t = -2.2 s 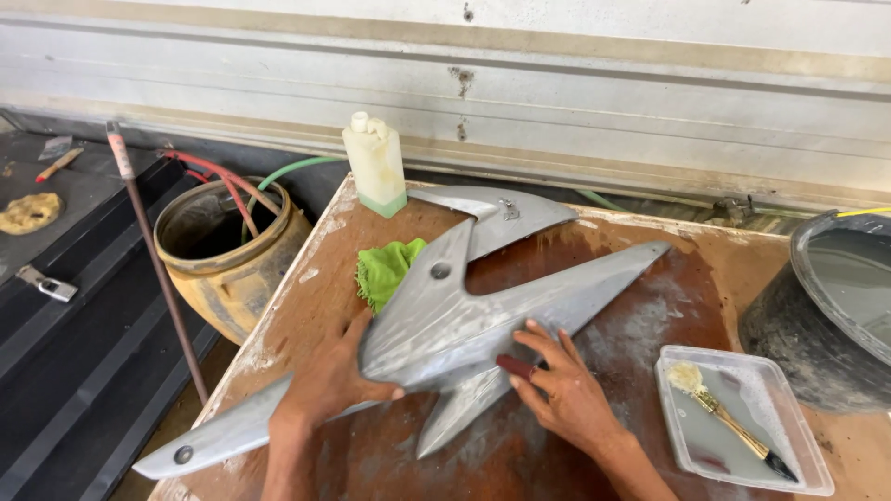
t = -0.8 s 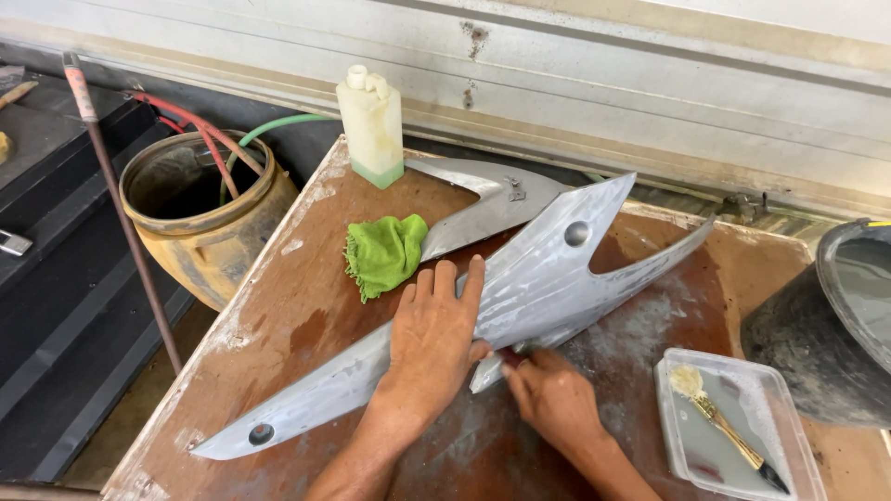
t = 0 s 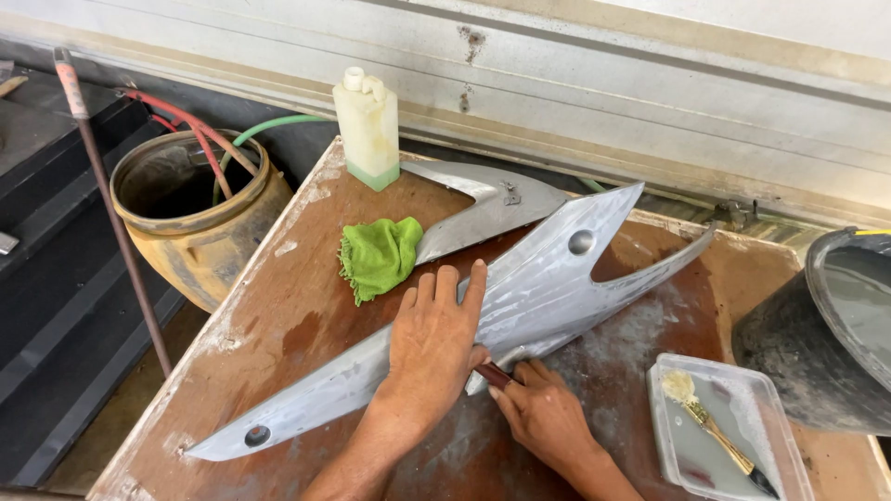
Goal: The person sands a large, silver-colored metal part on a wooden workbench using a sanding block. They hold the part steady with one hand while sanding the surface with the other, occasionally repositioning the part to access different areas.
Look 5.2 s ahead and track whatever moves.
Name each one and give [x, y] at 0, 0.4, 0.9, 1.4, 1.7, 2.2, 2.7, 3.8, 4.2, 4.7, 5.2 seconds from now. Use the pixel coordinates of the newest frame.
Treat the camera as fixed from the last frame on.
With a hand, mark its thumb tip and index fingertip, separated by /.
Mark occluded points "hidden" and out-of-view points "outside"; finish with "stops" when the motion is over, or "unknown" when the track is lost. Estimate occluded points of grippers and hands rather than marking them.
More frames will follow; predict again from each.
dark red folded sandpaper block: [494, 376] [504, 370] [488, 392] [488, 393] [495, 377] [479, 383] [490, 381] [501, 376] [499, 382] [520, 359] [515, 355]
right hand: [497, 393]/[507, 399] [507, 385]/[504, 375] [494, 410]/[499, 409] [494, 410]/[504, 414] [493, 397]/[502, 402] [476, 398]/[487, 400] [493, 399]/[494, 390] [505, 393]/[508, 396] [503, 399]/[511, 405] [526, 378]/[521, 367] [519, 372]/[529, 379]

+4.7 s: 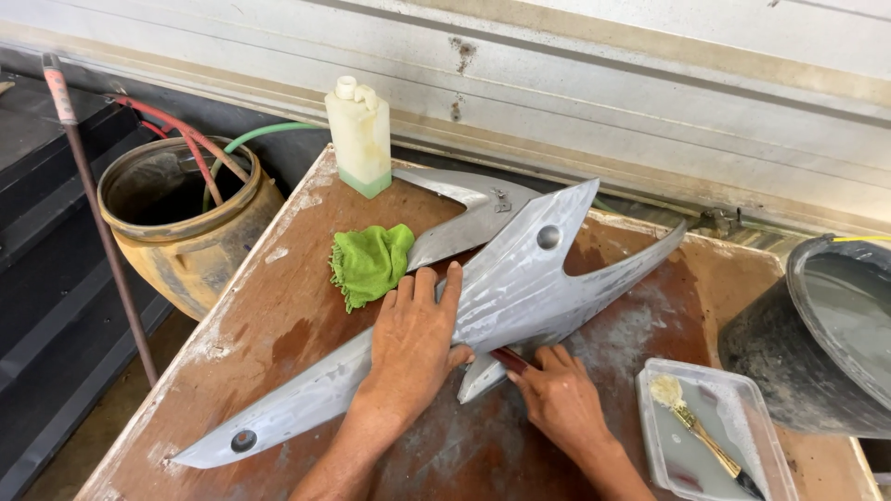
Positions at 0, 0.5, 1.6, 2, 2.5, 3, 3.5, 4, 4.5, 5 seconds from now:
dark red folded sandpaper block: [511, 360] [506, 356] [516, 358] [503, 361] [491, 379] [510, 365] [483, 396] [509, 358] [484, 383] [493, 370]
right hand: [516, 379]/[512, 368] [510, 373]/[519, 380] [521, 373]/[537, 391] [513, 378]/[487, 359] [496, 399]/[494, 395] [510, 381]/[516, 384] [489, 414]/[483, 403] [512, 378]/[517, 374] [491, 402]/[487, 395] [492, 385]/[502, 389]

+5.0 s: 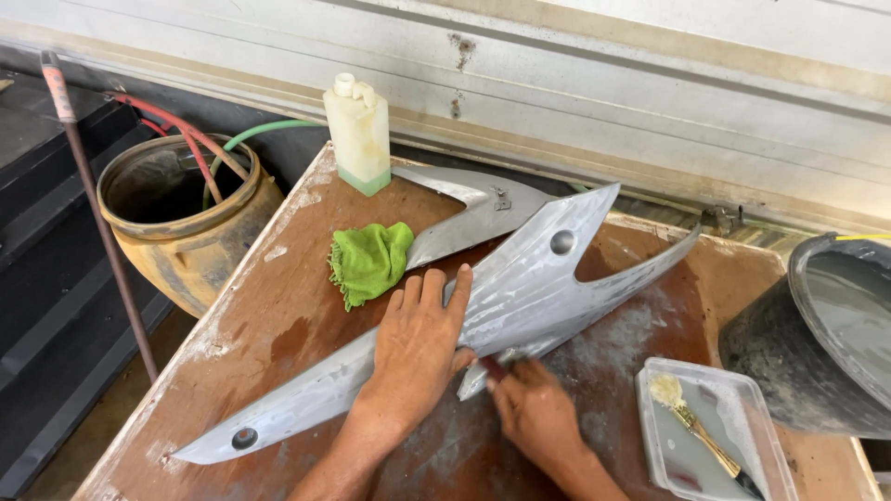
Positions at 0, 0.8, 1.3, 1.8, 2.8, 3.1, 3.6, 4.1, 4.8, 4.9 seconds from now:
dark red folded sandpaper block: [493, 369] [495, 365] [513, 364] [478, 380] [492, 371] [484, 381] [480, 405] [511, 364] [513, 360] [491, 384]
right hand: [492, 384]/[502, 388] [493, 375]/[507, 388] [520, 380]/[516, 373] [486, 402]/[496, 411] [496, 390]/[502, 395] [491, 400]/[494, 399] [488, 421]/[469, 405] [514, 384]/[517, 377] [517, 377]/[525, 386] [500, 395]/[497, 397]

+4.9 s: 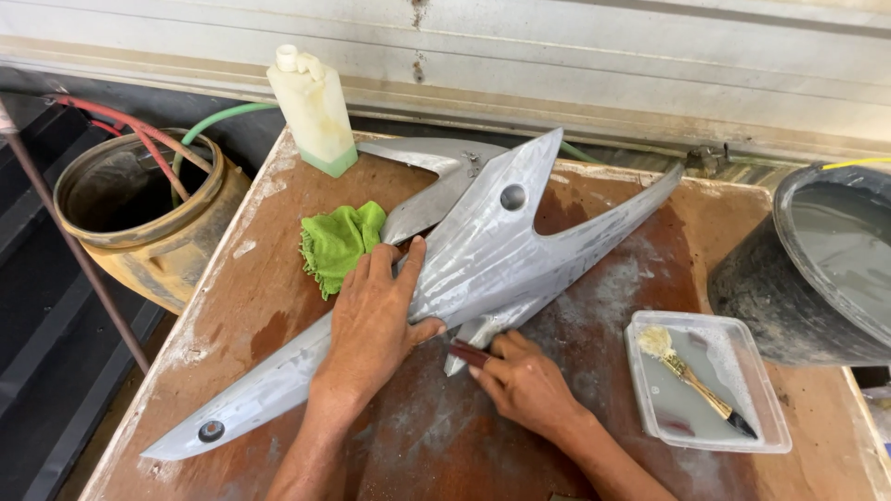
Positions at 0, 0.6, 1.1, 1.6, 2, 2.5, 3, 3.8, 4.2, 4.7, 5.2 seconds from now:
large silver pointed fairing panel: [466, 276] [467, 278] [456, 273] [457, 269] [482, 252] [512, 227] [459, 151] [263, 368] [278, 359] [311, 333] [308, 330]
dark red folded sandpaper block: [471, 355] [486, 330] [523, 325] [555, 306] [573, 284] [621, 233] [585, 124] [341, 349] [460, 242] [501, 286] [449, 298]
left hand: [437, 327]/[418, 243] [439, 329]/[419, 243] [426, 277]/[390, 244] [408, 259]/[388, 256] [415, 258]/[416, 257] [439, 269]/[438, 268] [412, 257]/[420, 255] [322, 340]/[283, 289] [335, 312]/[311, 279] [374, 268]/[350, 240] [383, 275]/[384, 236]
right hand: [481, 364]/[479, 367] [490, 343]/[485, 334] [524, 343]/[514, 330] [557, 319]/[538, 303] [575, 297]/[556, 282] [616, 251]/[596, 225] [584, 147]/[551, 131] [364, 363]/[365, 361] [466, 273]/[441, 266] [500, 309]/[494, 325] [434, 334]/[447, 289]

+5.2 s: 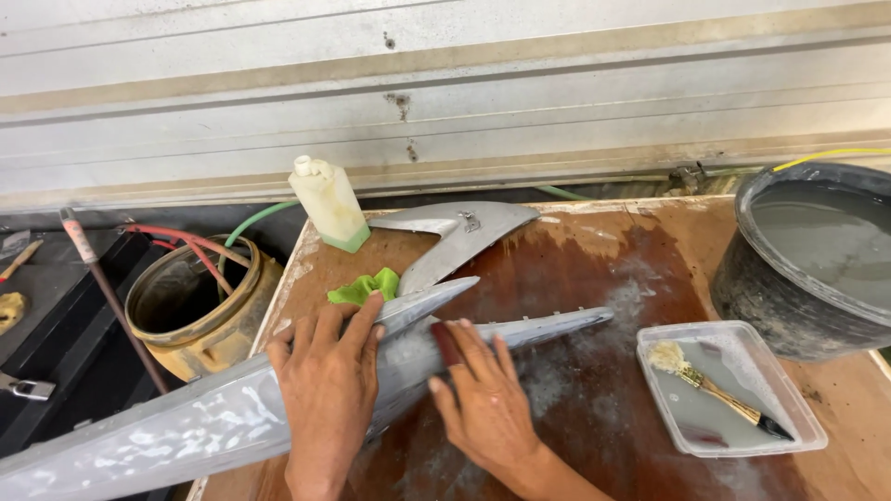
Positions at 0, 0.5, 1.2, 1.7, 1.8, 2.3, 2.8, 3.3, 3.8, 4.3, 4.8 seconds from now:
large silver pointed fairing panel: [320, 387] [325, 382] [347, 377] [351, 375] [351, 374] [351, 376] [352, 375] [352, 375] [352, 373] [354, 376] [362, 375]
dark red folded sandpaper block: [445, 344] [461, 344] [528, 340] [524, 337] [532, 337] [544, 332] [440, 342] [423, 344] [464, 337] [501, 337] [560, 325]
left hand: [378, 332]/[375, 298] [383, 331]/[371, 301] [414, 327]/[401, 294] [420, 324]/[416, 289] [421, 324]/[415, 291] [412, 335]/[421, 291] [406, 338]/[421, 293] [416, 340]/[424, 295] [416, 338]/[427, 291] [422, 334]/[433, 292] [437, 336]/[436, 292]
right hand: [436, 378]/[443, 336] [451, 380]/[460, 343] [512, 371]/[527, 346] [513, 371]/[523, 336] [521, 368]/[531, 344] [520, 369]/[543, 330] [431, 385]/[439, 345] [409, 384]/[423, 333] [442, 378]/[460, 350] [476, 375]/[500, 331] [541, 361]/[560, 323]

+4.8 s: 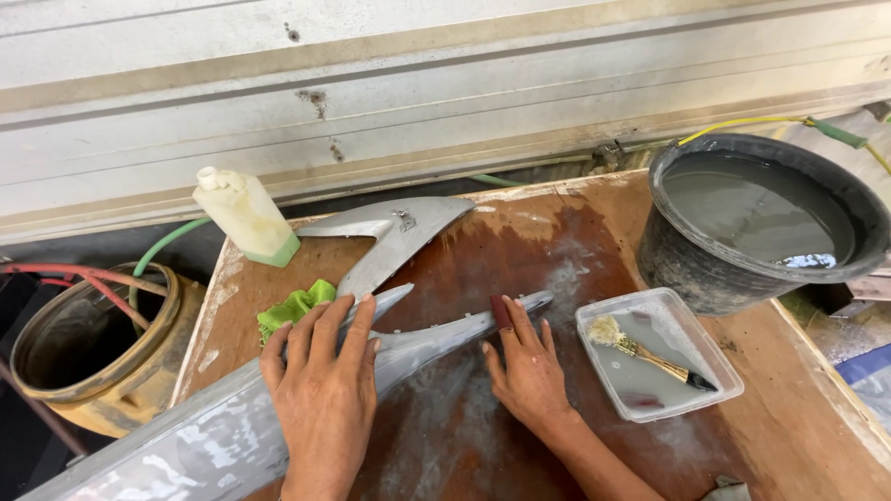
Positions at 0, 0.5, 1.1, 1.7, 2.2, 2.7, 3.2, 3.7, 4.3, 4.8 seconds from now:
large silver pointed fairing panel: [298, 401] [308, 399] [309, 391] [313, 385] [311, 391] [304, 392] [305, 397] [300, 399] [297, 400] [289, 397]
dark red folded sandpaper block: [501, 312] [502, 312] [517, 308] [538, 296] [513, 306] [537, 298] [552, 297] [515, 309] [444, 344] [430, 312]
left hand: [375, 345]/[368, 300] [387, 345]/[375, 303] [373, 338]/[382, 294] [370, 335]/[380, 291] [397, 337]/[377, 288] [395, 333]/[382, 285] [389, 332]/[381, 286] [365, 336]/[372, 286] [362, 337]/[366, 285] [352, 319]/[365, 282]
right hand: [488, 349]/[501, 310] [493, 344]/[502, 326] [503, 343]/[520, 301] [512, 331]/[542, 289] [496, 347]/[515, 298] [517, 333]/[542, 294] [527, 333]/[555, 287] [497, 349]/[517, 311] [439, 386]/[440, 339] [416, 339]/[420, 317]

